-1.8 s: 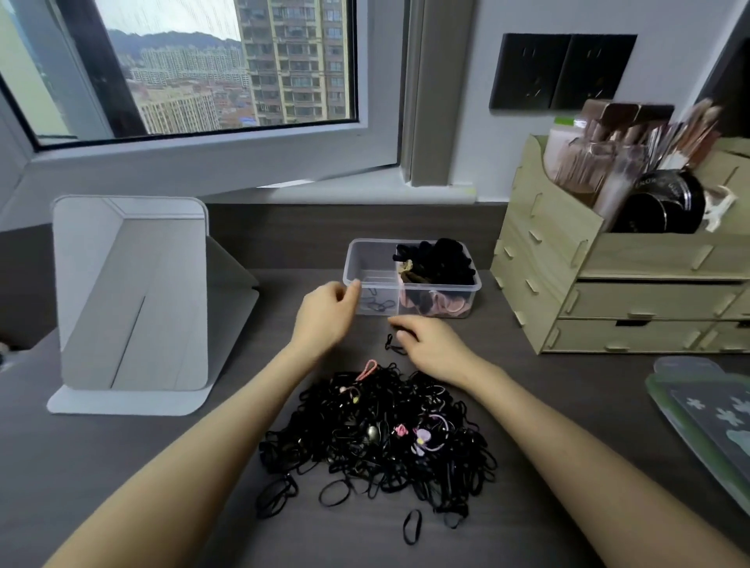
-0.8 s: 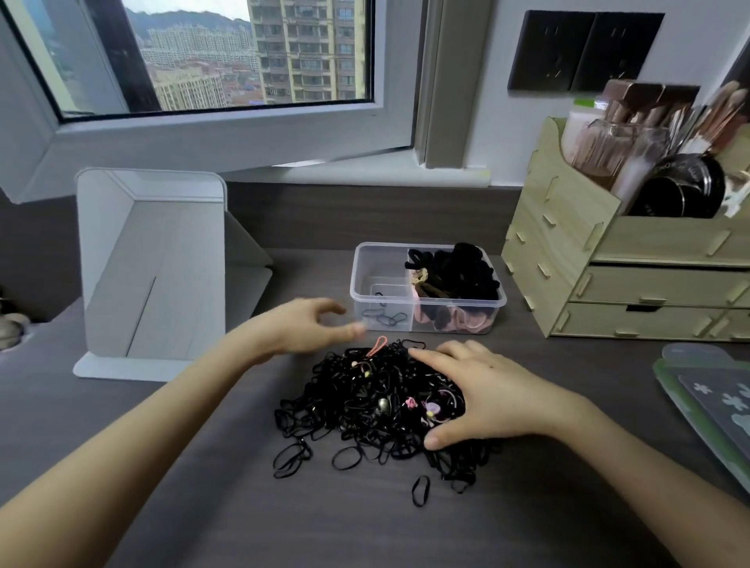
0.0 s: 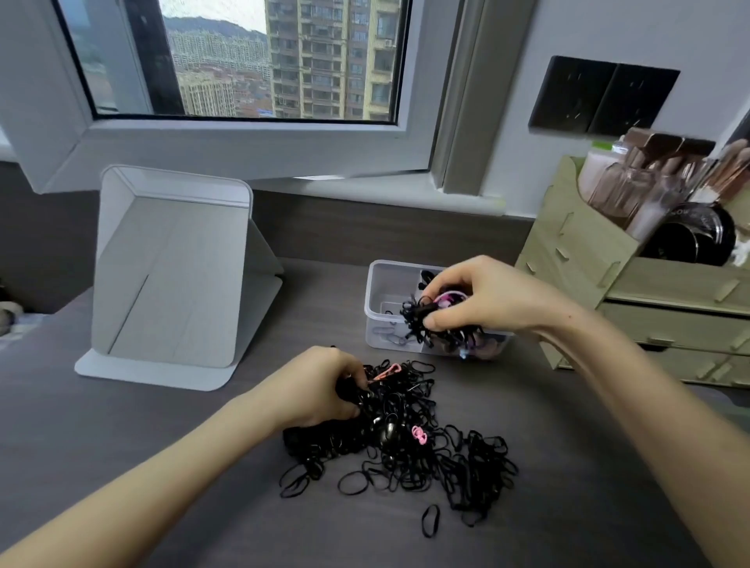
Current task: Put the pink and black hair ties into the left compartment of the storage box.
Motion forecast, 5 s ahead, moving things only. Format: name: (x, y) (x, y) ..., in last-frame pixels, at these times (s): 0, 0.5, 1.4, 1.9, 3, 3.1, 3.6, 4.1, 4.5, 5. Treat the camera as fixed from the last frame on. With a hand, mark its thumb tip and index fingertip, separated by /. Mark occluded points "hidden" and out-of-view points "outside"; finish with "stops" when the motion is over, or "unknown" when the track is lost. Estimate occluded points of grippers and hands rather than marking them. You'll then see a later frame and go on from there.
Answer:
bunch of black and pink hair ties: (396, 424) (397, 430) (393, 424) (397, 424) (396, 431) (391, 432) (374, 428) (379, 429) (388, 436) (389, 439)
left hand: (361, 405)/(371, 380) (361, 418)/(371, 378) (343, 389)/(359, 383) (394, 270)/(395, 266) (301, 421)/(305, 375) (319, 423)/(314, 367) (341, 351)/(333, 350) (368, 349)/(387, 360) (346, 319)/(368, 336) (355, 346)/(362, 344)
right hand: (421, 321)/(417, 310) (375, 304)/(389, 297) (437, 299)/(435, 307) (437, 294)/(433, 293) (459, 462)/(452, 377) (433, 455)/(443, 374) (369, 394)/(378, 346) (373, 425)/(355, 395) (398, 332)/(387, 316) (381, 294)/(391, 286)

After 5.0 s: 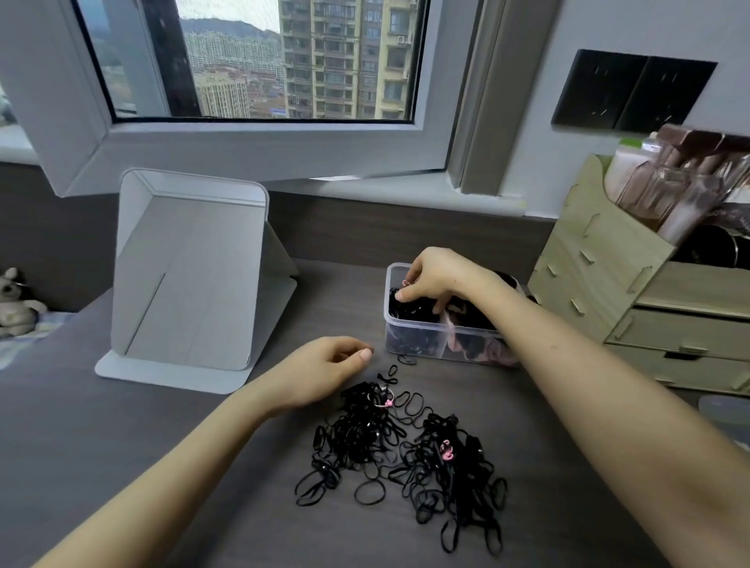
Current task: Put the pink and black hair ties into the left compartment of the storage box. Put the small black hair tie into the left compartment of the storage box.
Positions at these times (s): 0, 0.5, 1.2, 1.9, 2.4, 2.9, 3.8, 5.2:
bunch of black and pink hair ties: (404, 445) (405, 448) (393, 430) (385, 438) (396, 301) (413, 301) (418, 307) (390, 450)
left hand: (371, 351)/(378, 348) (336, 476)/(389, 381) (364, 429)/(387, 413) (353, 377)/(365, 370) (378, 307)/(383, 303) (425, 293)/(413, 284) (378, 297)/(380, 304) (379, 354)/(398, 351)
right hand: (397, 297)/(407, 288) (502, 511)/(446, 399) (423, 423)/(413, 407) (411, 283)/(411, 283) (422, 248)/(424, 273) (456, 268)/(452, 282) (463, 367)/(445, 366) (433, 381)/(412, 374)

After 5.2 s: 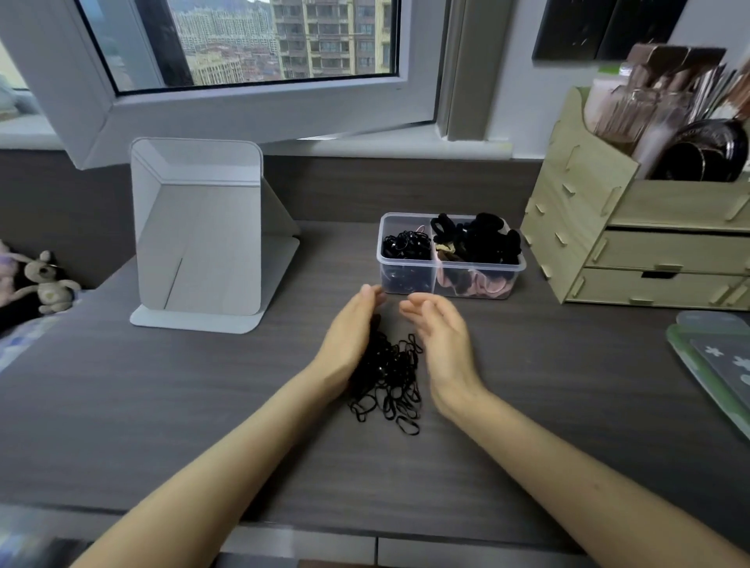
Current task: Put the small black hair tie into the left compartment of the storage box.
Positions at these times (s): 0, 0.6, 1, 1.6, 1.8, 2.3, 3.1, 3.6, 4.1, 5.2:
bunch of black and pink hair ties: (387, 369) (362, 369) (383, 349) (379, 373) (381, 370) (379, 366) (384, 367) (365, 357) (376, 368) (377, 366)
left hand: (372, 287)/(391, 288) (355, 421)/(357, 315) (378, 382)/(372, 312) (360, 400)/(378, 321) (362, 394)/(374, 330) (366, 364)/(371, 337) (352, 385)/(378, 302) (349, 381)/(375, 336) (369, 376)/(378, 344) (352, 310)/(355, 313)
right hand: (420, 306)/(400, 300) (360, 377)/(350, 328) (382, 328)/(374, 322) (399, 229)/(412, 225) (380, 222)/(405, 229) (417, 308)/(420, 310) (393, 420)/(391, 324) (370, 362)/(368, 353) (412, 275)/(409, 280) (386, 395)/(377, 318)

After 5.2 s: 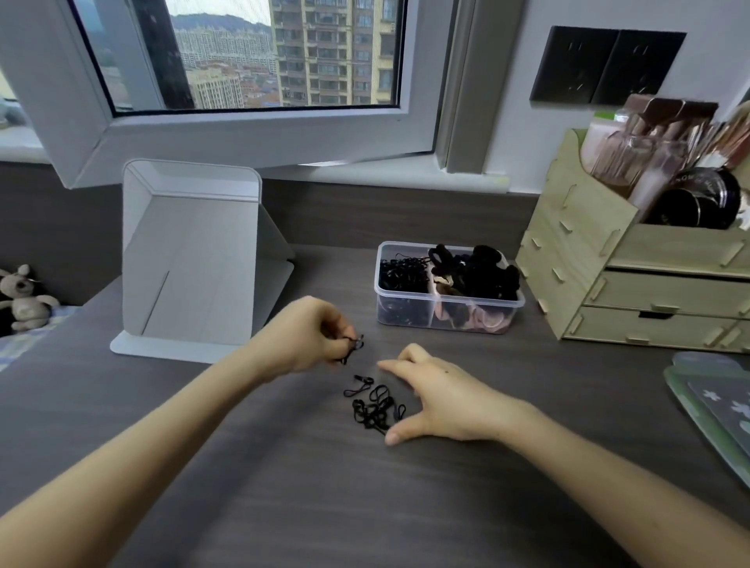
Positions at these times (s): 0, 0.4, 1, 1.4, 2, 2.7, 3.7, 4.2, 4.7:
clear plastic storage box: (448, 289) (448, 289) (448, 289) (448, 289) (448, 289) (448, 289) (448, 289) (442, 290) (437, 322)
bunch of black and pink hair ties: (373, 404) (361, 398) (405, 273) stops
small black hair tie: hidden hidden (400, 426) (400, 426) (402, 419) (409, 404) (437, 381) (450, 272) hidden
left hand: (348, 345)/(351, 348) (349, 297)/(353, 301) (408, 247)/(408, 245) (391, 241)/(405, 237) (364, 413)/(377, 368) (369, 386)/(363, 389) (394, 248)/(399, 238) (377, 277)/(380, 276) (377, 287)/(361, 283)
right hand: (381, 438)/(373, 352) (358, 397)/(355, 390) (428, 271)/(422, 279) (421, 234)/(414, 245) (383, 430)/(383, 400) (443, 319)/(438, 332) (433, 382)/(443, 385) (460, 261)/(451, 268) (602, 368)/(633, 360)

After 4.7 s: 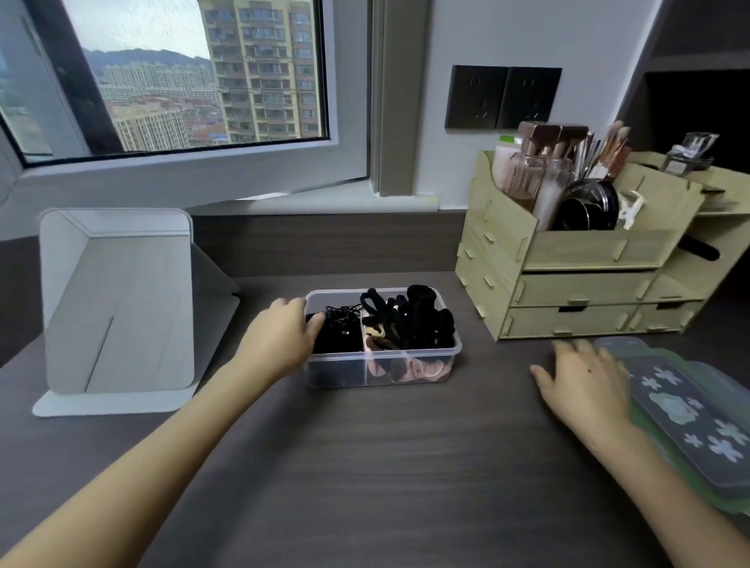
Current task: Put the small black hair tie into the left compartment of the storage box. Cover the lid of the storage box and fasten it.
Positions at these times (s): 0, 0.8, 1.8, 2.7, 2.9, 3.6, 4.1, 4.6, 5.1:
green-rimmed lid with flower print: (682, 416) (623, 388) (392, 300) (379, 320) (377, 320) stops
left hand: (319, 313)/(305, 310) (423, 302)/(433, 295) (318, 278)/(324, 286) (308, 316)/(302, 325) (307, 315)/(301, 327) (298, 332)/(296, 328) (310, 305)/(293, 348) (288, 305)/(282, 294) (302, 297)/(298, 337)
right hand: (533, 362)/(558, 351) (597, 349)/(582, 338) (443, 275)/(448, 275) (419, 300)/(420, 299) (417, 295)/(433, 284) (424, 284)/(447, 296) (430, 289)/(448, 314) (428, 282)/(452, 298) (436, 298)/(449, 340)

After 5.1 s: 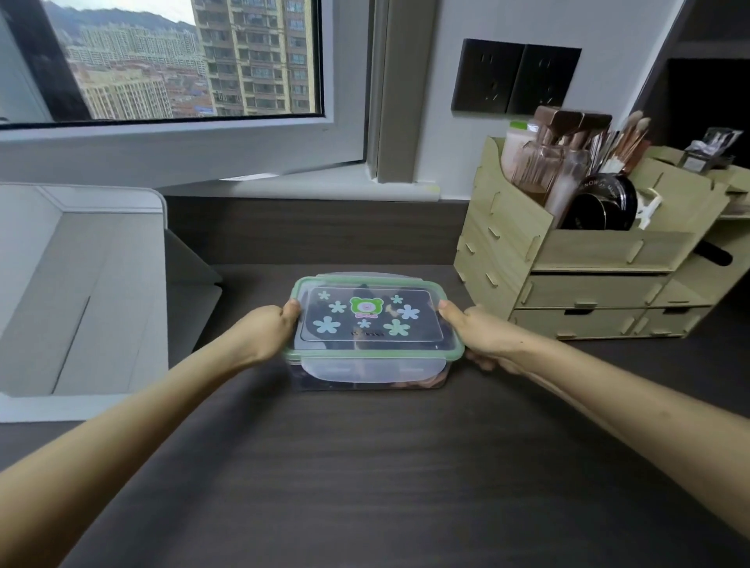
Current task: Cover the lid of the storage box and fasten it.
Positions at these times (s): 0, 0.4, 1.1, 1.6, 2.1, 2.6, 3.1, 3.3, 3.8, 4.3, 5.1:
green-rimmed lid with flower print: (370, 319) (372, 316) (372, 319) (373, 320) (362, 313) (361, 314) (361, 314) (365, 309) (365, 300) (378, 309) (377, 304)
left hand: (291, 292)/(286, 335) (287, 295)/(285, 321) (303, 297)/(287, 326) (289, 305)/(279, 304) (316, 261)/(286, 274) (340, 325)/(317, 322) (319, 319)/(313, 335) (325, 304)/(319, 355) (336, 292)/(302, 324) (334, 331)/(331, 360) (348, 341)/(344, 310)
right hand: (438, 297)/(450, 342) (432, 292)/(447, 344) (432, 313)/(471, 343) (430, 315)/(467, 353) (408, 331)/(427, 388) (406, 290)/(443, 337) (401, 287)/(426, 317) (408, 290)/(432, 320) (409, 298)/(426, 306) (426, 316)/(433, 327) (369, 367)/(361, 313)

